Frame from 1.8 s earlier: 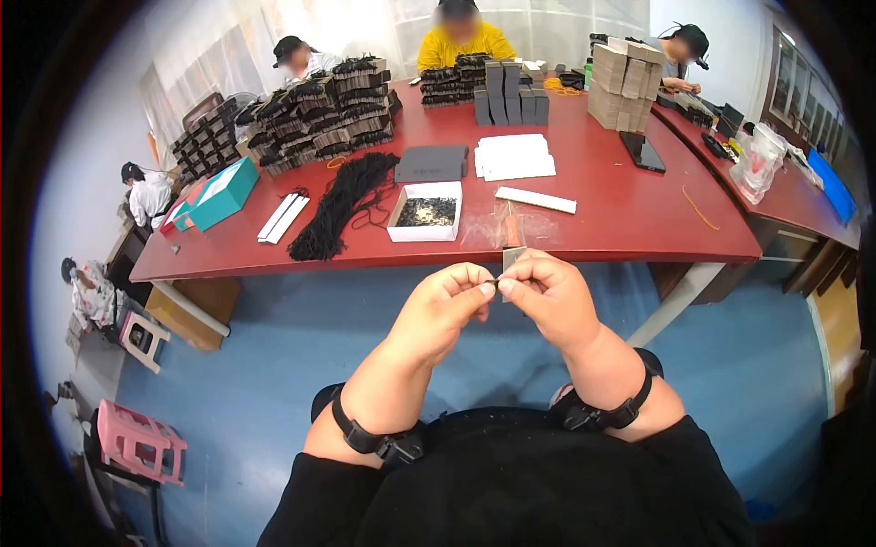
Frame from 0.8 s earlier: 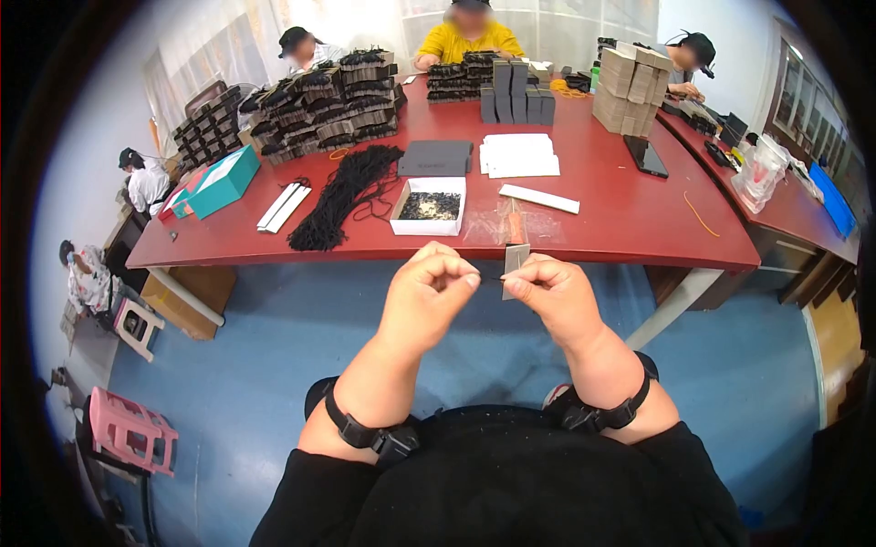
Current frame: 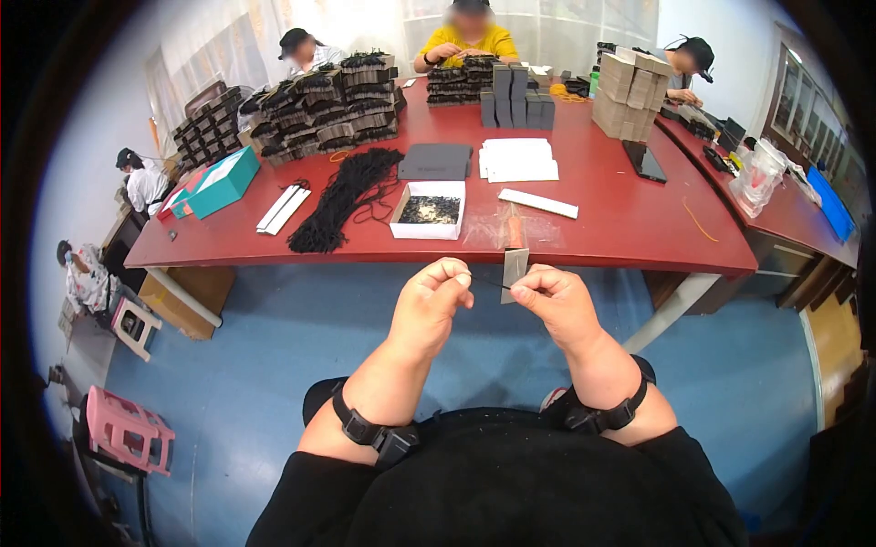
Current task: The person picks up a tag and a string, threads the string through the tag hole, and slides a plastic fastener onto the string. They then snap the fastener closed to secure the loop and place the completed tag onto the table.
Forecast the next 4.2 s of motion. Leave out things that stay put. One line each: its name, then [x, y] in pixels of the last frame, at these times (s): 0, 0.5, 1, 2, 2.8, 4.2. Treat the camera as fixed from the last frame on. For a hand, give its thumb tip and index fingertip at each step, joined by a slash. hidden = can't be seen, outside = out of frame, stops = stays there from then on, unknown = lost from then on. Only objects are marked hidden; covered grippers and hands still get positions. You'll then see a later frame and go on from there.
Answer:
white paper hang tag: [515, 272] [515, 272] [518, 296] [506, 337] [494, 345] [475, 328]
black string loop with fastener: [491, 283] [492, 275] [488, 307] [497, 323] [507, 307] [518, 318]
left hand: [468, 279]/[469, 276] [451, 271]/[449, 273] [457, 331]/[455, 331] [473, 331]/[471, 331] [515, 367]/[510, 342] [491, 344]/[465, 326]
right hand: [513, 293]/[512, 296] [528, 279]/[536, 273] [501, 296]/[493, 288] [535, 278]/[527, 292] [503, 310]/[496, 313] [504, 326]/[509, 305]

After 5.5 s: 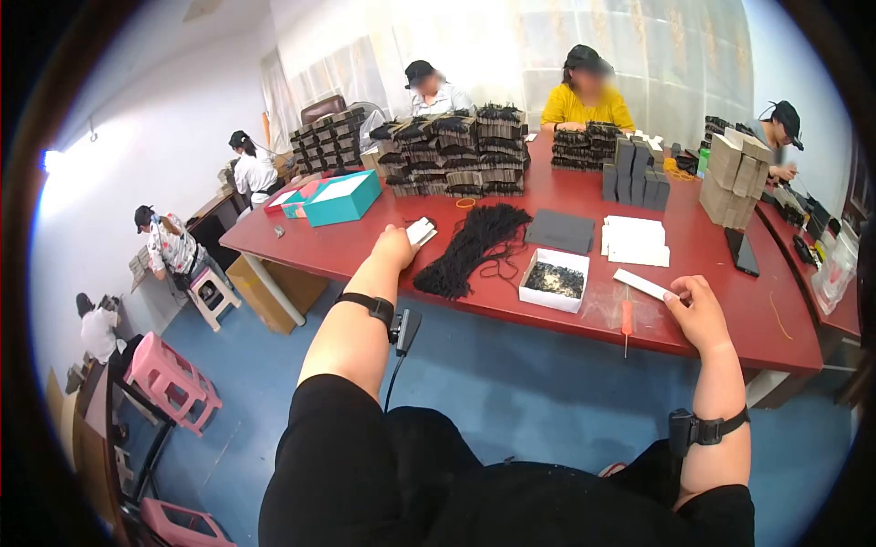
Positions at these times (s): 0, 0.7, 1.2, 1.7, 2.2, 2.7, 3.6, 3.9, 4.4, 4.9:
white paper hang tag: [415, 234] [426, 238] [410, 227] [406, 217] [384, 237] [380, 248] stops
bunch of strung white tags: [423, 238] [433, 240] [415, 228] [409, 218] [386, 237] [375, 248] stops
white paper hang tag: [645, 284] [645, 284] [645, 284] [645, 284] [645, 284] [648, 286] [645, 284] [648, 284] [660, 280] [676, 364]
black paper hang tag: hidden hidden hidden hidden hidden hidden [562, 241] [560, 242] [626, 363] [645, 375]
left hand: [416, 250]/[404, 240] [422, 248]/[410, 235] [408, 240]/[393, 235] [400, 233]/[388, 219] [380, 248]/[370, 236] [521, 245]/[518, 237] [528, 244]/[535, 230] [525, 247]/[530, 233] [591, 344]/[596, 338] [624, 360]/[628, 350]
right hand: [670, 298]/[677, 290] [669, 300]/[675, 292] [669, 299]/[674, 294] [668, 299]/[673, 294] [666, 301]/[672, 284] [664, 302]/[668, 292] [669, 304]/[674, 297] [669, 304]/[674, 297] [679, 295]/[682, 290] [694, 380]/[699, 375]

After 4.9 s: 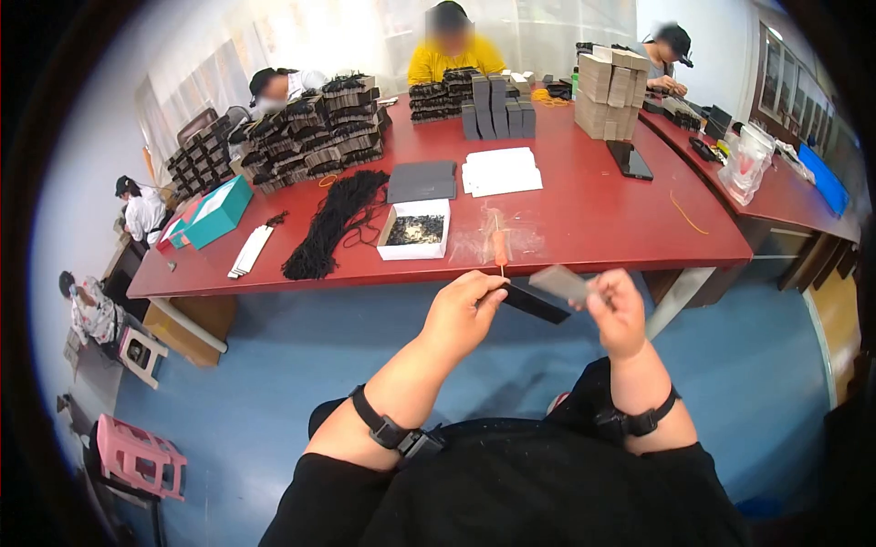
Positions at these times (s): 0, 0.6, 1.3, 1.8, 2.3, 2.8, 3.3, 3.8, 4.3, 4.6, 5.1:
white paper hang tag: [564, 284] [511, 307] [455, 313] stops
black paper hang tag: [535, 304] [480, 277] hidden hidden hidden hidden hidden hidden hidden hidden hidden
black string loop with fastener: hidden hidden hidden hidden [366, 221] [346, 172] [404, 211] [417, 224] stops
left hand: [502, 293]/[504, 282] [453, 286]/[455, 276] [370, 252]/[367, 246] [359, 233]/[359, 235] [365, 227]/[365, 225] [337, 164]/[332, 156] [403, 210]/[382, 200] [420, 229]/[401, 215] [420, 229]/[400, 212] [421, 229]/[400, 213] [420, 226]/[422, 215]
right hand: [591, 296]/[596, 289] [527, 313]/[532, 309] [510, 275]/[513, 272] [438, 229]/[437, 220] [428, 215]/[424, 210] [442, 219]/[435, 216] [427, 203]/[436, 186] [427, 215]/[442, 205] [425, 216]/[439, 206] [426, 216]/[440, 206] [426, 223]/[432, 218]

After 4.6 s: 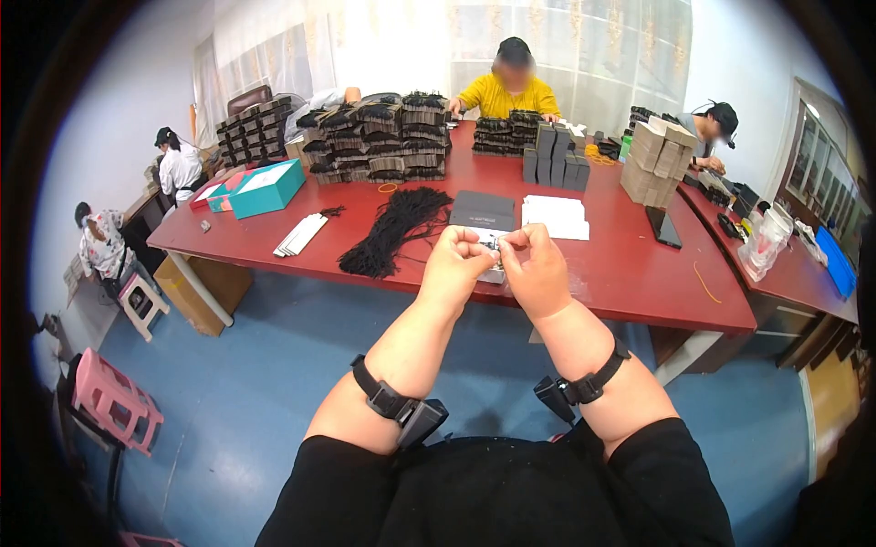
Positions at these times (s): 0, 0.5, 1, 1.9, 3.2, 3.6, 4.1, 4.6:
black string loop with fastener: [494, 248] [496, 247] [491, 251] [495, 223] [548, 319] [538, 344] [524, 375] [521, 362]
left hand: [496, 254]/[478, 236] [496, 251]/[498, 242] [488, 248]/[492, 240] [454, 224]/[449, 232] [508, 341]/[512, 351] [484, 336]/[483, 336] [513, 358]/[515, 353] [512, 361]/[504, 358]
right hand: [504, 244]/[520, 238] [503, 250]/[511, 247] [495, 253]/[487, 254] [556, 211]/[553, 211] [605, 272]/[602, 271] [642, 292]/[639, 291] [528, 350]/[528, 351] [528, 363]/[525, 363]

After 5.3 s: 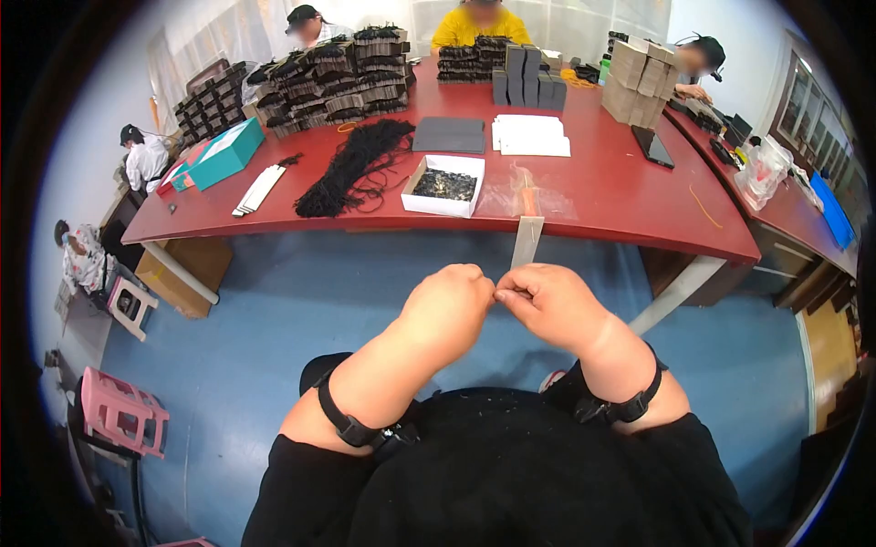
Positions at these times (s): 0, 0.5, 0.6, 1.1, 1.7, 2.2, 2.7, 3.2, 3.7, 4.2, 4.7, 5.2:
white paper hang tag: [527, 242] [527, 242] [527, 242] [527, 242] [527, 242] [527, 242] [527, 242] [527, 242] [527, 242] [527, 242] [530, 261] [510, 310]
black string loop with fastener: [495, 295] [491, 276] [491, 260] [493, 253] [500, 312] [488, 267] [486, 272] [479, 269] [506, 261] [506, 257] [494, 289] [500, 288]
left hand: [485, 303]/[486, 289] [479, 281]/[483, 283] [479, 268]/[485, 270] [497, 265]/[496, 261] [493, 317]/[499, 304] [485, 275]/[485, 272] [488, 288]/[479, 273] [467, 270]/[463, 268] [449, 251]/[452, 251] [471, 261]/[467, 264] [464, 304]/[460, 307] [473, 315]/[470, 317]
right hand: [503, 299]/[508, 293] [496, 287]/[496, 278] [495, 274]/[490, 265] [506, 246]/[497, 255] [508, 317]/[508, 310] [495, 273]/[493, 271] [493, 266]/[489, 271] [495, 266]/[493, 270] [564, 247]/[557, 234] [535, 249]/[544, 244] [522, 272]/[520, 260] [535, 252]/[526, 254]

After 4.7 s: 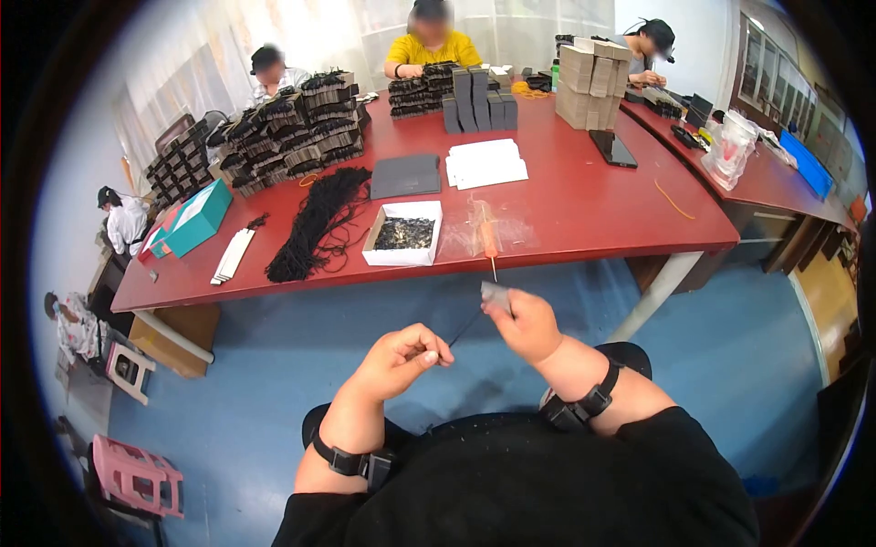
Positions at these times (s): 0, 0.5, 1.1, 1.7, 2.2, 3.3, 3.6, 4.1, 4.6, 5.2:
white paper hang tag: [495, 298] [481, 350] [452, 360] [469, 363] [453, 346] [452, 353] [236, 227] [238, 255] stops
black string loop with fastener: [464, 331] [471, 328] [482, 312] [481, 318] [496, 320] [483, 329] [251, 220] stops
white paper hang tag: hidden hidden hidden hidden hidden hidden hidden [478, 178] [498, 178] [543, 276]
black paper hang tag: hidden hidden hidden hidden hidden hidden hidden [409, 188] [414, 191] [523, 292]
left hand: [436, 350]/[433, 354] [447, 360]/[445, 362] [448, 321]/[447, 322] [481, 361]/[483, 340] [457, 367]/[448, 346] [443, 379]/[443, 322] [242, 242]/[228, 211] [378, 202]/[378, 186] [377, 200]/[379, 186] [500, 289]/[497, 277]
right hand: [491, 309]/[487, 297] [500, 288]/[491, 291] [491, 309]/[476, 289] [475, 311]/[469, 309] [512, 287]/[514, 291] [504, 318]/[504, 313] [535, 198]/[533, 183] [511, 186]/[507, 176] [525, 187]/[524, 172] [572, 292]/[568, 302]

